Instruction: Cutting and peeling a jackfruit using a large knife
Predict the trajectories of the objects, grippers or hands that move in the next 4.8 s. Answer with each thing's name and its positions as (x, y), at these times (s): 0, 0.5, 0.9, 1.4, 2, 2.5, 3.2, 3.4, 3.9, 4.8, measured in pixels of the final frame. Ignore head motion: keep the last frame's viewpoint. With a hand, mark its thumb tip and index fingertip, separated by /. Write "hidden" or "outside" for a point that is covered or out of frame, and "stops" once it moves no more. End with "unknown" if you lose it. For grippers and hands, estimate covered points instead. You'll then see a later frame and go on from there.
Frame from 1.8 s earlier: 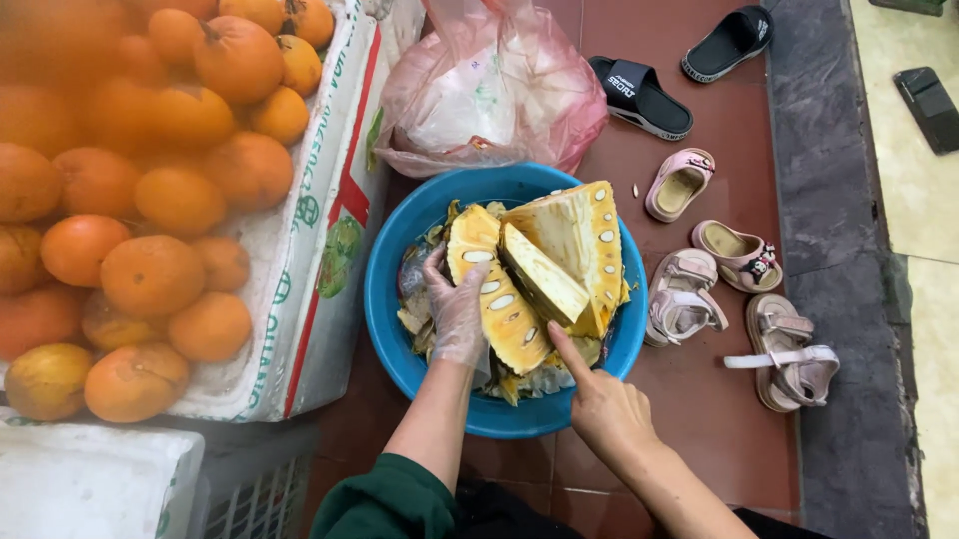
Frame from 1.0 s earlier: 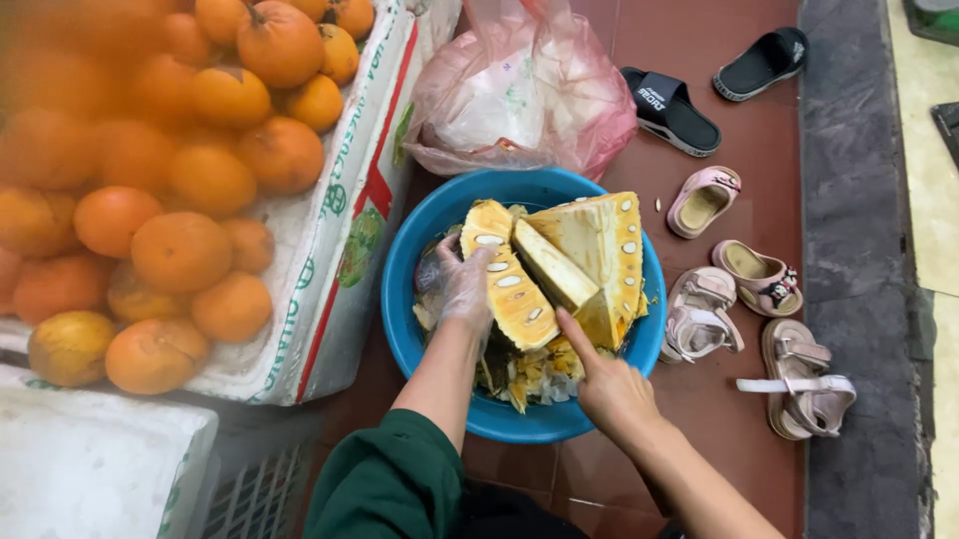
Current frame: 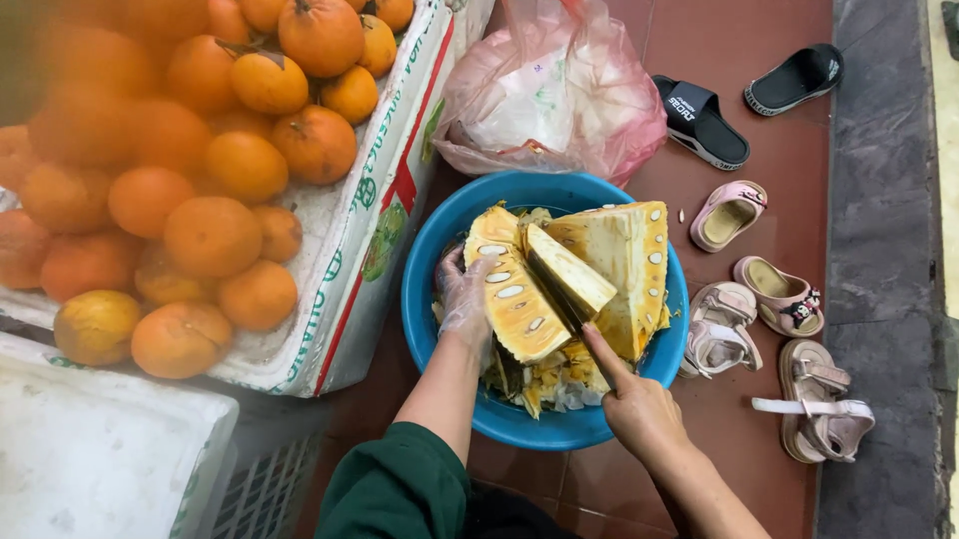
large knife with wooden handle: (587, 337) (574, 317) (598, 317) (619, 372) (605, 391) (583, 405) (587, 400) (582, 375) (588, 398) (636, 371)
yellow jackfruit wedge: (512, 287) (519, 284) (497, 300) (485, 310) (487, 305) (502, 304) (506, 303) (496, 305) (513, 303) (510, 318)
pale jackfruit core piece: (569, 269) (569, 267) (540, 274) (510, 305) (505, 327) (500, 322) (496, 326) (494, 325) (464, 334) (549, 199)
left hand: (490, 256)/(465, 247) (498, 247)/(471, 246) (467, 273)/(452, 268) (493, 258)/(417, 254) (494, 298)/(427, 259) (486, 297)/(430, 260) (479, 301)/(431, 263) (478, 299)/(430, 263) (459, 314)/(421, 270) (534, 234)/(551, 145)
right hand: (626, 400)/(587, 325) (628, 373)/(580, 317) (663, 389)/(605, 323) (628, 421)/(614, 328) (615, 430)/(590, 340) (600, 442)/(570, 356) (608, 443)/(576, 356) (589, 415)/(572, 329) (604, 439)/(577, 351) (631, 415)/(644, 325)

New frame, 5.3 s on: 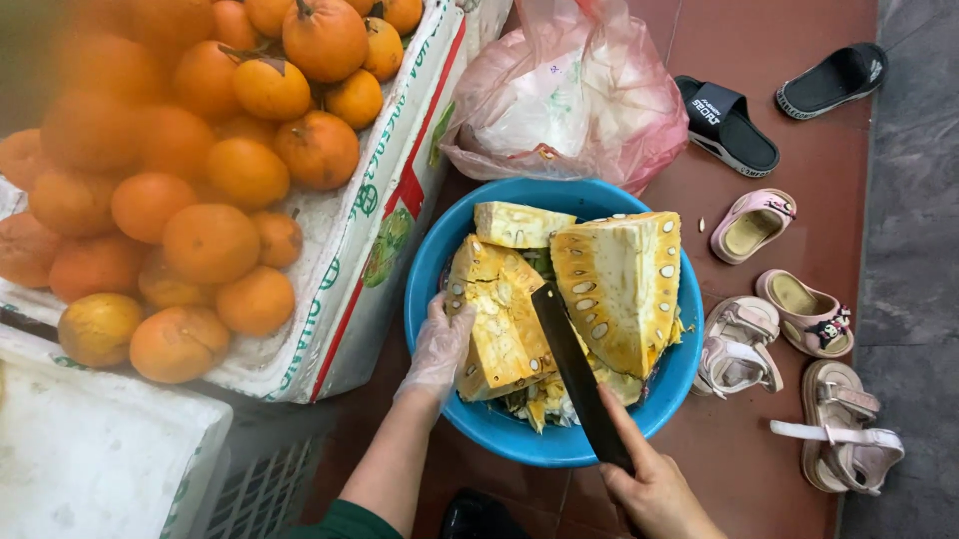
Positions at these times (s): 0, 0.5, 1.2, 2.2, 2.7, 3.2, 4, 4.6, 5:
large knife with wooden handle: (598, 422) (626, 424) (607, 386) (561, 420) (577, 418) (579, 401) (593, 406) (599, 398) (634, 373)
left hand: (469, 305)/(444, 291) (484, 286)/(460, 296) (484, 312)/(457, 303) (475, 328)/(446, 317) (481, 322)/(446, 310) stops
right hand: (612, 472)/(603, 385) (643, 480)/(623, 400) (639, 454)/(601, 376) (610, 492)/(547, 418) (626, 490)/(560, 414) (620, 465)/(556, 398) (641, 468)/(570, 396) (648, 461)/(576, 389) (660, 432)/(622, 350)

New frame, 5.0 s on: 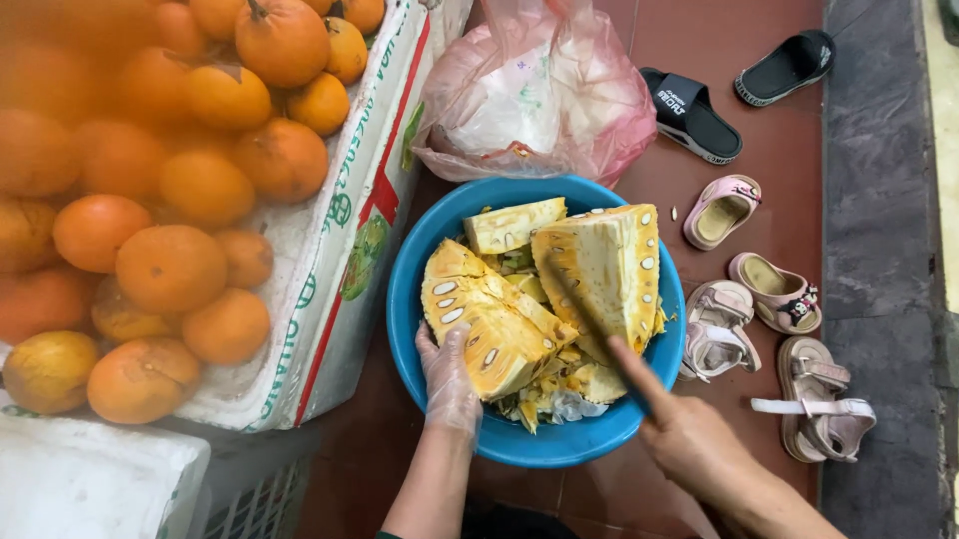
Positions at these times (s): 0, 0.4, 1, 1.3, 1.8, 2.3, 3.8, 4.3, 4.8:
large knife with wooden handle: (622, 365) (537, 371) (543, 367) (550, 372) (555, 366) (560, 369) (538, 349) stops
right hand: (652, 423)/(609, 344) (619, 449)/(541, 377) (600, 427)/(525, 359) (607, 427)/(530, 361) (605, 423)/(533, 357) (610, 424)/(542, 361) (601, 416)/(529, 345) (622, 420)/(547, 353) (615, 428)/(542, 351)

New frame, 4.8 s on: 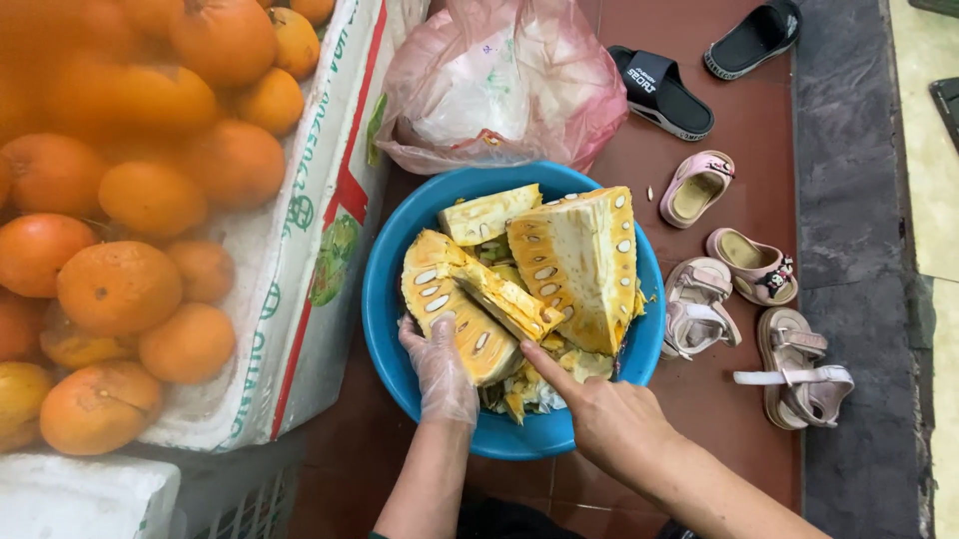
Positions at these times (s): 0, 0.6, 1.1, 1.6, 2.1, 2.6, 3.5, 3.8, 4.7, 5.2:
large knife with wooden handle: (524, 340) (528, 336) (527, 337) (549, 339) (529, 338) (554, 335) (584, 346) (620, 322) (557, 376) (556, 380)
yellow jackfruit wedge: (469, 305) (469, 307) (469, 307) (467, 309) (468, 307) (470, 306) (465, 319) (465, 317) (450, 322) (449, 320)
left hand: (444, 318)/(410, 313) (443, 317)/(411, 314) (445, 318)/(411, 314) (443, 317)/(409, 314) (442, 316)/(410, 313) (443, 317)/(411, 314) (430, 334)/(409, 325) (430, 334)/(410, 324) (452, 327)/(398, 304) (447, 327)/(402, 299)
right hand: (602, 415)/(525, 342) (604, 400)/(525, 336) (598, 404)/(521, 341) (604, 395)/(539, 328) (597, 395)/(523, 337) (607, 395)/(548, 324) (641, 402)/(580, 339) (663, 368)/(597, 307) (558, 396)/(548, 320) (557, 401)/(546, 325)

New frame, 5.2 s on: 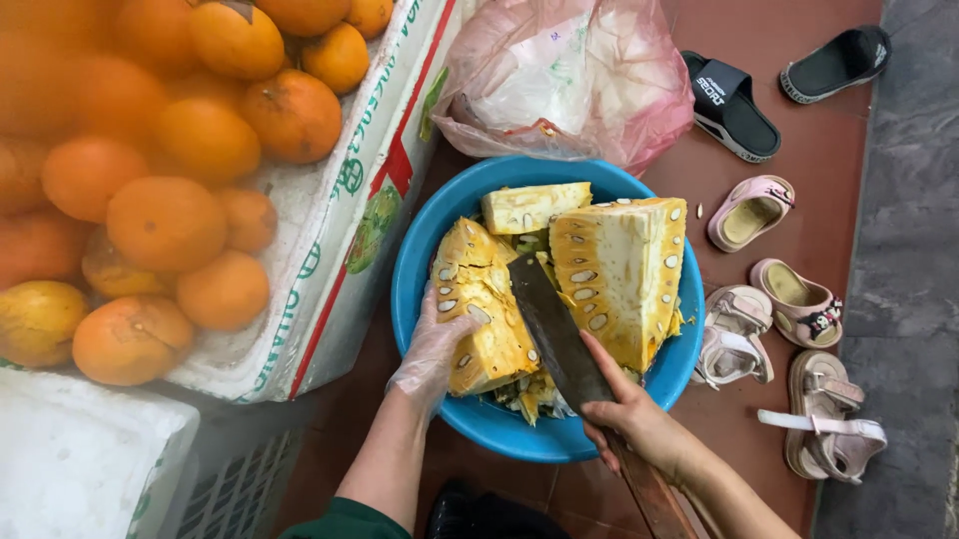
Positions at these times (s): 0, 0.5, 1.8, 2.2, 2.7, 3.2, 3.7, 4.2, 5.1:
large knife with wooden handle: (584, 386) (574, 379) (568, 385) (553, 380) (607, 381) (609, 378) (631, 379) (651, 378) (655, 421)
yellow jackfruit wedge: (482, 307) (483, 308) (482, 306) (496, 306) (499, 307) (498, 306) (502, 310) (502, 307) (487, 310)
left hand: (481, 315)/(437, 279) (483, 317)/(440, 280) (477, 320)/(439, 281) (482, 316)/(438, 281) (454, 299)/(440, 282) (443, 287)/(453, 279) (446, 290)/(454, 279) (490, 310)/(429, 274) (490, 313)/(421, 272)
right hand: (583, 408)/(581, 328) (572, 403)/(572, 322) (567, 408)/(566, 328) (585, 422)/(545, 350) (610, 414)/(591, 328) (607, 410)/(598, 323) (621, 417)/(617, 325) (645, 408)/(647, 317) (636, 493)/(637, 398)

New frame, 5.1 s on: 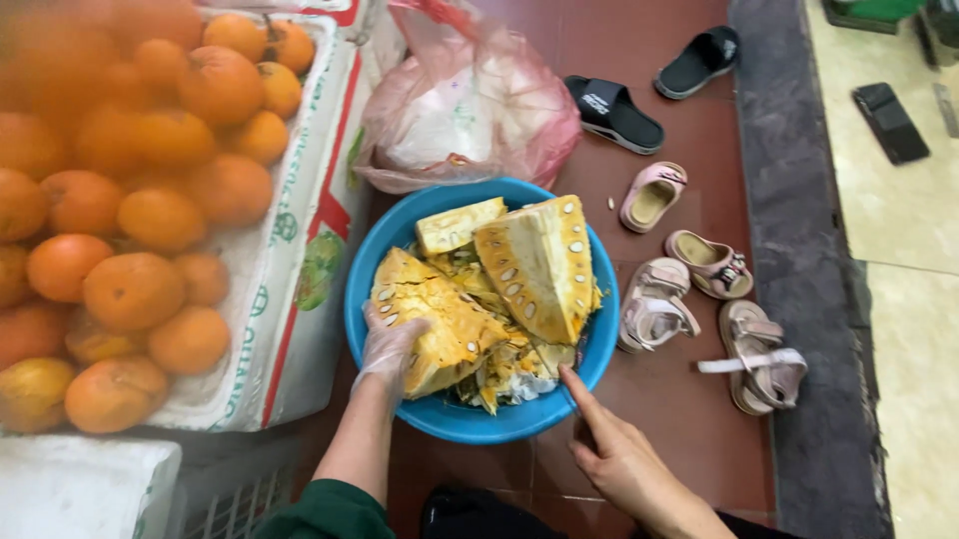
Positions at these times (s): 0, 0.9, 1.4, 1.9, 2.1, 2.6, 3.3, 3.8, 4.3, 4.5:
large knife with wooden handle: (581, 382) (649, 304) (655, 310) (625, 338) (594, 331) (588, 309) (631, 366) (636, 366) (614, 359) (622, 357)
yellow jackfruit wedge: (430, 322) (410, 311) stops
large jackfruit wedge with core: (541, 265) (547, 268) (545, 274) (536, 292) (532, 288) (509, 268) (512, 288) (505, 277) (505, 278) (504, 264)
left hand: (428, 322)/(366, 301) (536, 204)/(484, 200) (513, 207)/(493, 234) (510, 249)/(494, 259) (508, 255)/(483, 253) (491, 252)/(465, 246) (507, 289)/(467, 257) (487, 257)/(449, 233) (491, 267)/(448, 242) (504, 275)/(442, 230)
right hand: (578, 448)/(563, 367) (646, 316)/(640, 289) (654, 335)/(646, 291) (620, 369)/(628, 322) (589, 365)/(591, 309) (581, 330)/(579, 282) (633, 415)/(644, 338) (638, 407)/(643, 338) (615, 389)/(621, 319) (628, 396)/(625, 321)

